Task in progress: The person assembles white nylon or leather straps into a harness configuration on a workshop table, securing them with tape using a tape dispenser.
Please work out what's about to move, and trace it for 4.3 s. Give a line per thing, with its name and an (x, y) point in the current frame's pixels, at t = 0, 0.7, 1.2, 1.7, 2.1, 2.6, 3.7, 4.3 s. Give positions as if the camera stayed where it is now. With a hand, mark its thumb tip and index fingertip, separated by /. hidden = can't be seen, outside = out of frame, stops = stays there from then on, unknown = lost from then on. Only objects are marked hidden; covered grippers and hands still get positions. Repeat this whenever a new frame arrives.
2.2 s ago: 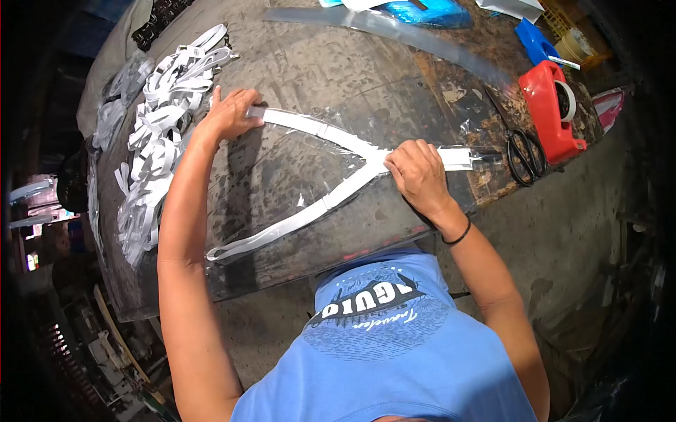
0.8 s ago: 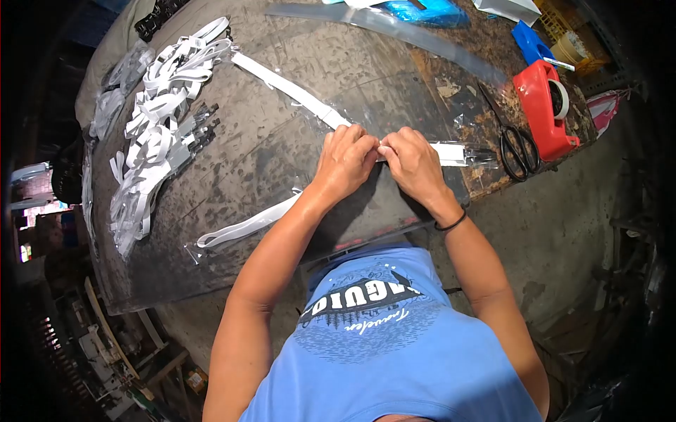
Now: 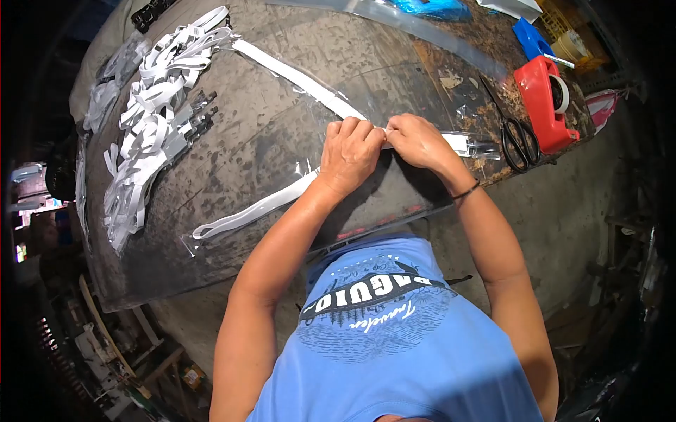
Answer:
left hand: (377, 142)/(378, 138) (377, 141)/(380, 137) (379, 143)/(377, 137) (376, 144)/(376, 137) (377, 167)/(380, 149) (390, 174)/(382, 140) stops
right hand: (392, 131)/(393, 134) (393, 132)/(396, 133) (393, 143)/(391, 135) (392, 134)/(396, 134) (390, 136)/(395, 134) (391, 134)/(394, 133) (470, 117)/(472, 123) (567, 117)/(563, 122)

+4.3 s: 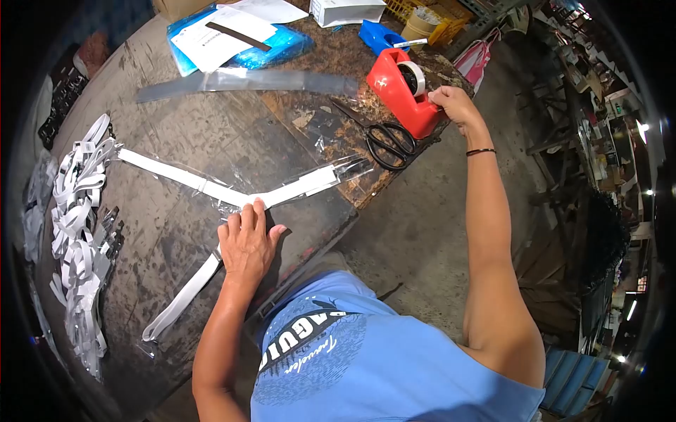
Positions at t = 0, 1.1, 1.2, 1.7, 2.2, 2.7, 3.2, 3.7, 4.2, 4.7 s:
piece of clear tape: hidden (443, 105) (443, 105) (445, 108) (435, 136) (257, 221) (274, 223) (285, 192) (269, 194) (268, 192)
right hand: (429, 93)/(428, 99) (443, 107)/(448, 96) (443, 107)/(448, 96) (442, 111)/(449, 95) (427, 150)/(438, 119) (261, 235)/(245, 199) (278, 227)/(278, 219) (285, 196)/(288, 192) (267, 195)/(252, 148) (270, 186)/(274, 180)

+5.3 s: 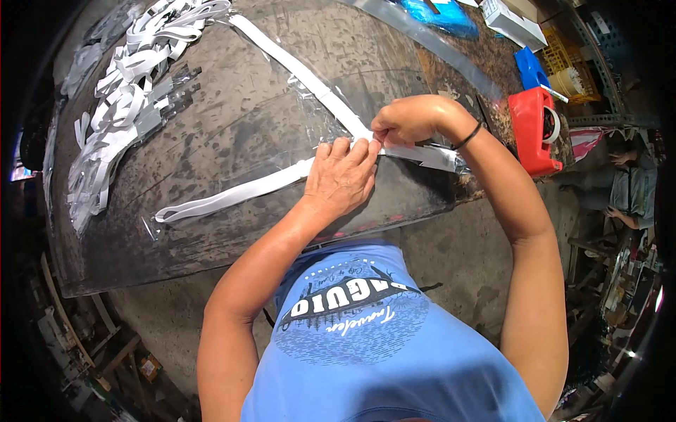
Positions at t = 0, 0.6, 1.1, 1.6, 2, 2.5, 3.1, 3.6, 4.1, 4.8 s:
white Y-shaped strap harness in clear plastic sleeves: (364, 138) (363, 139) (366, 138) (375, 140) (373, 135) (378, 142) stops
piece of clear tape: hidden hidden hidden hidden hidden hidden (560, 164) (558, 164) (558, 168) (489, 191)
left hand: (368, 172)/(378, 144) (368, 172)/(378, 143) (367, 173)/(378, 143) (385, 170)/(393, 142) (386, 153)/(391, 141) (382, 168)/(386, 136) (380, 168)/(385, 140) (380, 168)/(384, 140) (380, 167)/(385, 140) (393, 167)/(394, 145)
right hand: (396, 141)/(389, 142) (392, 147)/(388, 143) (390, 146)/(400, 121) (418, 189)/(422, 182) (562, 170)/(557, 171) (559, 145)/(558, 149) (557, 167)/(563, 161) (560, 168)/(564, 159) (554, 170)/(564, 160) (490, 196)/(514, 155)

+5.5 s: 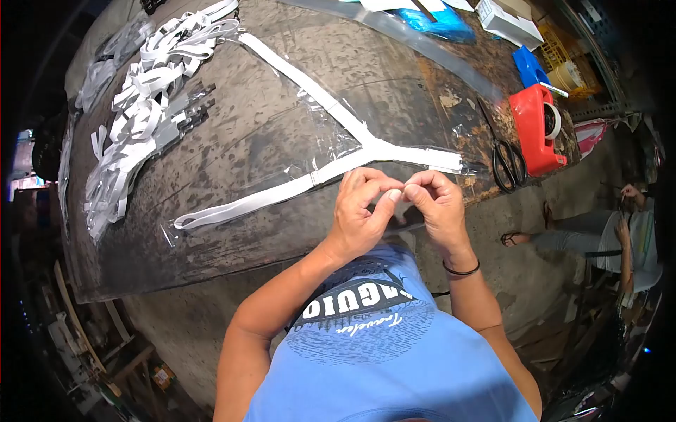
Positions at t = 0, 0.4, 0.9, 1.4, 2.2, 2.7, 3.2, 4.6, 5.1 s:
white Y-shaped strap harness in clear plastic sleeves: (375, 150) (370, 146) (369, 148) (365, 148) (369, 148) (367, 144) (377, 145) (356, 153) (359, 153)
piece of clear tape: (402, 192) (378, 144) (374, 149) (371, 151) (375, 151) hidden hidden hidden hidden
left hand: (395, 197)/(397, 186) (361, 153)/(362, 150) (354, 167)/(363, 152) (357, 166)/(361, 150) (355, 167)/(362, 149) (405, 180)/(395, 127) (413, 191)/(404, 137) (181, 227)/(170, 225) (144, 240)/(137, 242)
right hand: (407, 188)/(405, 187) (387, 138)/(384, 115) (379, 144)/(374, 107) (376, 146)/(379, 143) (378, 143)/(387, 118) (472, 137)/(475, 131) (516, 395)/(497, 387) (372, 189)/(366, 149) (371, 190)/(367, 148)

